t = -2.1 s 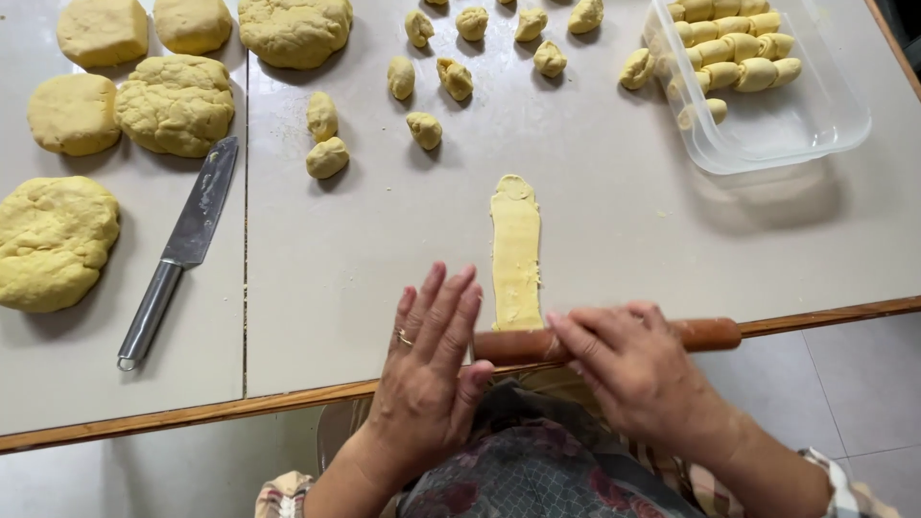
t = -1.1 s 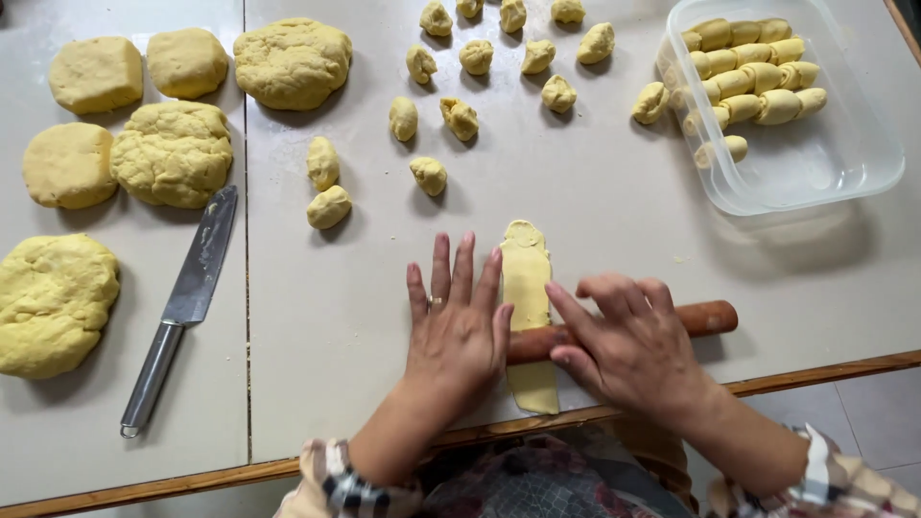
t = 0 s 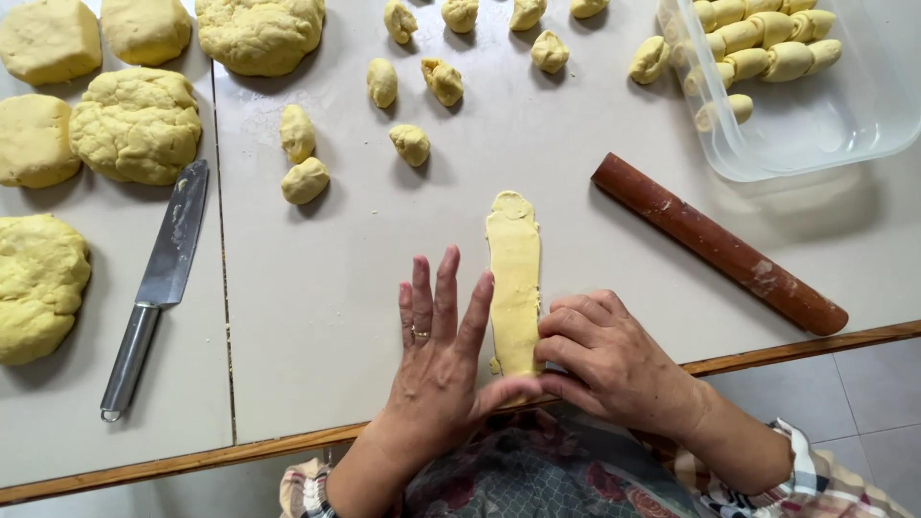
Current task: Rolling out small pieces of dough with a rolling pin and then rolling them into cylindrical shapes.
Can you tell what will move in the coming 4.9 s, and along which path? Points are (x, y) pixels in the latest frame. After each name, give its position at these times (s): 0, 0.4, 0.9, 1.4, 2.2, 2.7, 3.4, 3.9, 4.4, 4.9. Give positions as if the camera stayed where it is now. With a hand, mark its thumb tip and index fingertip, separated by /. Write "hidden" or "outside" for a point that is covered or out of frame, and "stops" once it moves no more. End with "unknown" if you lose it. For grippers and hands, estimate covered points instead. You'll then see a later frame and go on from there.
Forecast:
small piece of yellow dough: (515, 285) (513, 279) (513, 280) (513, 274) (513, 263) (513, 252) (508, 229) (504, 217) (505, 180) (502, 170)
left hand: (542, 394)/(487, 279) (527, 383)/(472, 267) (520, 396)/(481, 249) (526, 358)/(485, 245) (518, 332)/(500, 323) (522, 311)/(502, 287) (525, 275)/(502, 214) (523, 258)/(497, 188) (515, 227)/(495, 164) (511, 194)/(493, 154)
right hand: (530, 382)/(543, 361) (524, 387)/(524, 355) (525, 382)/(527, 354) (525, 373)/(522, 343) (527, 333)/(521, 303) (523, 319)/(516, 284) (517, 259)/(511, 233) (519, 229)/(513, 203) (513, 188)/(512, 163) (507, 182)/(497, 145)

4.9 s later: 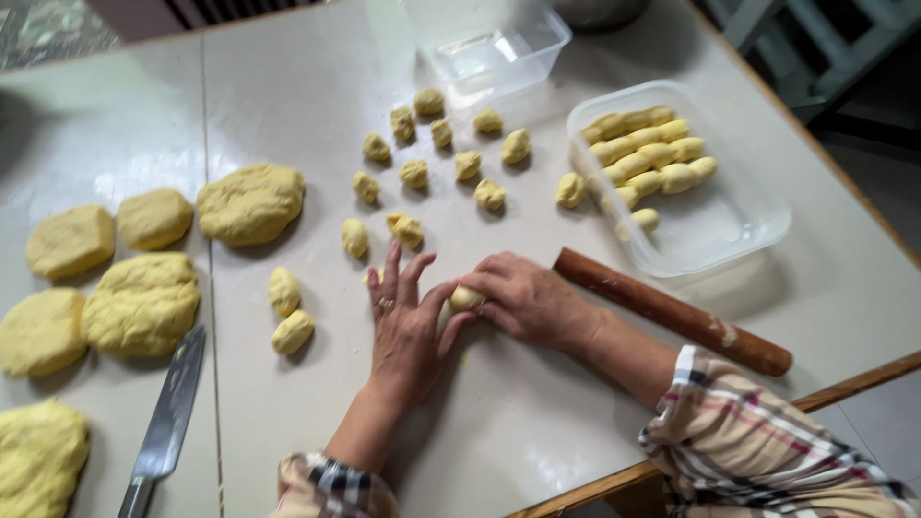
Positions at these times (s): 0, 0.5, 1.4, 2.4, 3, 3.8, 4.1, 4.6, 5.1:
small piece of yellow dough: (465, 298) (666, 207) (652, 203) (657, 197) (661, 204) stops
small piece of yellow dough: (374, 278) (374, 278) (374, 278) (374, 278) (374, 278) hidden hidden (492, 395) hidden
left hand: (476, 315)/(456, 284) (521, 380)/(480, 316) (521, 377)/(482, 312) (497, 363)/(487, 322) (489, 362)/(481, 321) (482, 368)/(486, 326) (485, 374)/(499, 341) (502, 416)/(454, 342) (352, 391)/(282, 355)
right hand: (470, 309)/(457, 279) (677, 223)/(667, 188) (680, 202)/(666, 193) (650, 240)/(666, 235) (665, 219)/(679, 211) (566, 335)/(559, 304) (525, 330)/(511, 307) (507, 345)/(489, 318) (467, 356)/(467, 313)

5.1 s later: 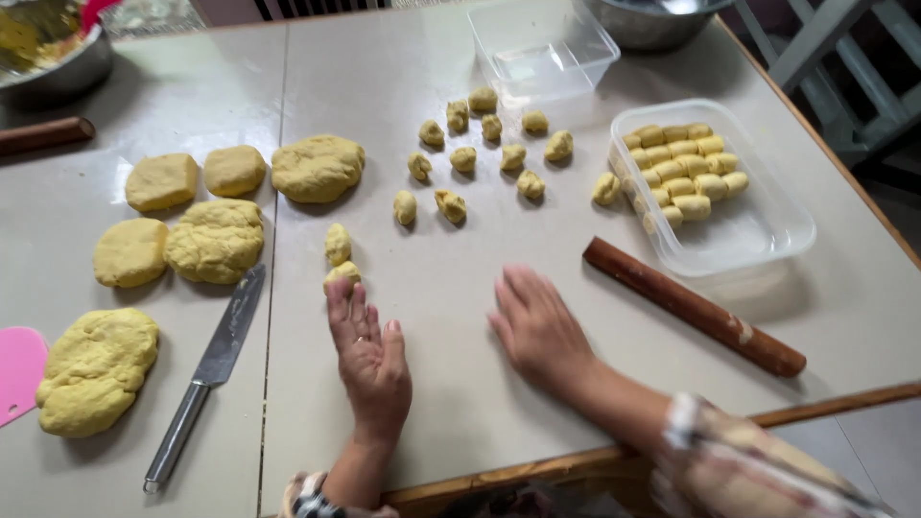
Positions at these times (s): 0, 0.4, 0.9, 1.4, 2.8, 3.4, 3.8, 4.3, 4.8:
wooden rolling pin: (694, 307) (694, 307) (694, 307) (694, 307) (689, 309) (590, 326) (571, 353) (562, 328) (560, 321)
small piece of yellow dough: hidden hidden hidden (481, 384) (514, 327) (509, 353) (491, 335) stops
left hand: (390, 328)/(334, 286) (393, 335)/(339, 290) (390, 334)/(328, 290) (384, 333)/(304, 296) (478, 349)/(473, 305) (526, 392)/(504, 333) (468, 354)/(466, 304) (473, 316)/(457, 267) (466, 303)/(447, 251)
right hand: (492, 318)/(497, 281) (489, 304)/(490, 263) (454, 319)/(453, 276) (472, 394)/(468, 332) (614, 293)/(625, 254) (558, 338)/(533, 297) (527, 369)/(503, 331) (503, 330)/(485, 282) (515, 342)/(502, 312)

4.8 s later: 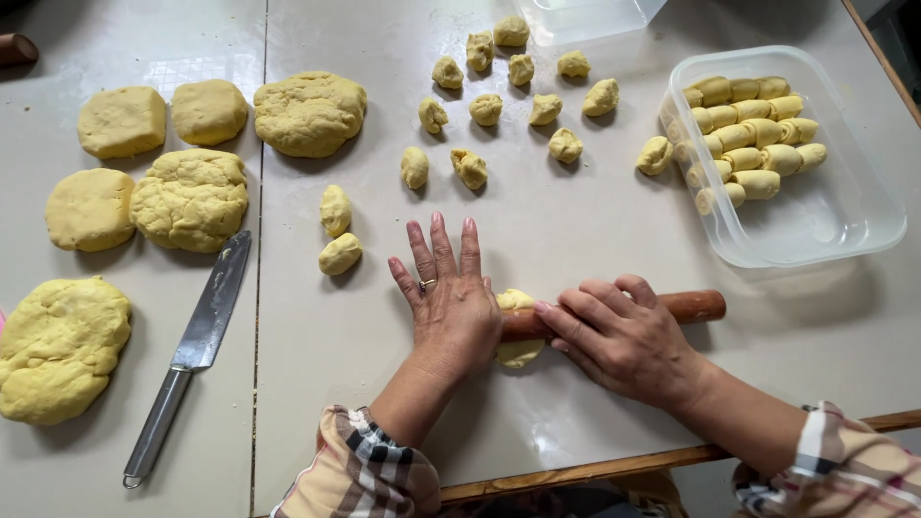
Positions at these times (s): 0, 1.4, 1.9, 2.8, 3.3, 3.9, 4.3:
wooden rolling pin: (599, 317) (593, 306) (593, 299) (594, 284) (586, 262) (575, 227) (586, 294)
left hand: (488, 286)/(468, 225) (509, 328)/(501, 268) (483, 333)/(416, 235) (502, 261)/(480, 220) (493, 240)/(454, 192) (474, 201)/(434, 148) (498, 275)/(480, 224)
right hand: (549, 346)/(535, 308) (543, 330)/(522, 282) (544, 279)/(525, 262) (524, 268)/(510, 236) (534, 286)/(518, 244) (523, 195)/(528, 205) (528, 292)/(513, 248)

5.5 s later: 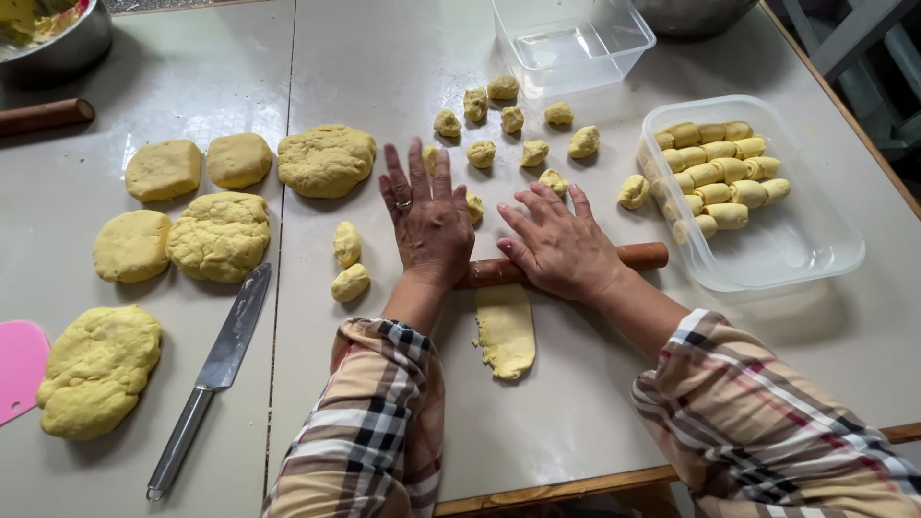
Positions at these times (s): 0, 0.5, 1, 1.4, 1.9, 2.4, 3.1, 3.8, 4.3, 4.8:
wooden rolling pin: (551, 266) (576, 327) (574, 317) (561, 290) (560, 278) (601, 272) (596, 376) (596, 376) (581, 375) (586, 407)
left hand: (466, 189)/(441, 149) (521, 363)/(516, 307) (515, 340)/(506, 282) (497, 271)/(484, 263) (497, 285)/(497, 261) (501, 294)/(491, 245) (513, 432)/(505, 368) (508, 383)/(500, 322) (519, 450)/(510, 392) (525, 482)/(506, 404)
right hand: (503, 244)/(504, 208) (536, 368)/(522, 328) (528, 332)/(522, 276) (521, 276)/(523, 238) (527, 284)/(520, 237) (582, 239)/(587, 248) (565, 402)/(550, 356) (564, 380)/(541, 343) (564, 419)/(537, 396) (549, 458)/(529, 415)

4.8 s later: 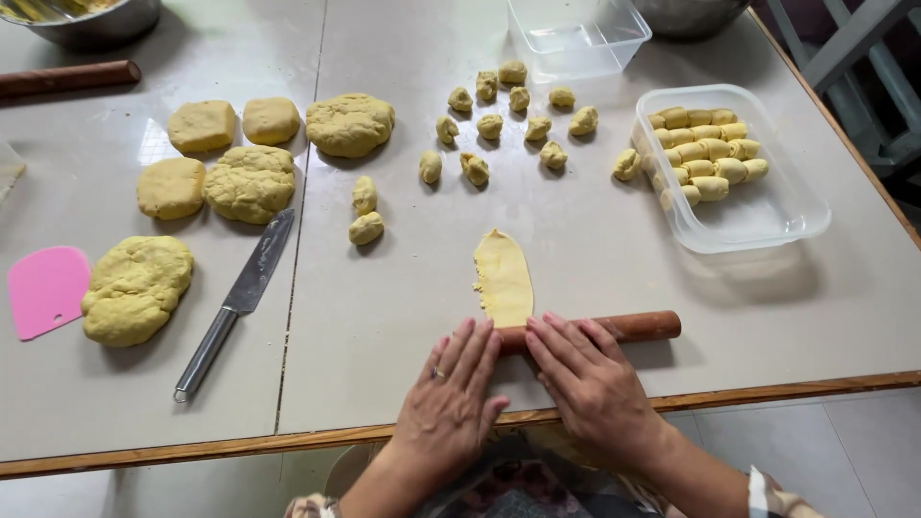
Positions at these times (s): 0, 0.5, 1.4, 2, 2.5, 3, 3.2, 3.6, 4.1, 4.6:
wooden rolling pin: (570, 334) (581, 373) (552, 251) (541, 229) (550, 209) (557, 263) (548, 238) (542, 222) (552, 271) (556, 294)
left hand: (512, 400)/(498, 336) (523, 428)/(511, 362) (496, 228)/(469, 194) (496, 204)/(472, 163) (472, 157)/(441, 114) (491, 256)/(474, 214) (479, 194)/(454, 152) (471, 155)/(443, 110) (499, 278)/(484, 232) (504, 277)/(485, 242)
right hand: (534, 376)/(518, 336) (549, 408)/(534, 360) (517, 274)/(506, 227) (512, 216)/(503, 204) (522, 170)/(517, 176) (516, 289)/(512, 237) (506, 232)/(504, 188) (500, 193)/(501, 151) (514, 307)/(518, 248) (505, 289)/(512, 254)

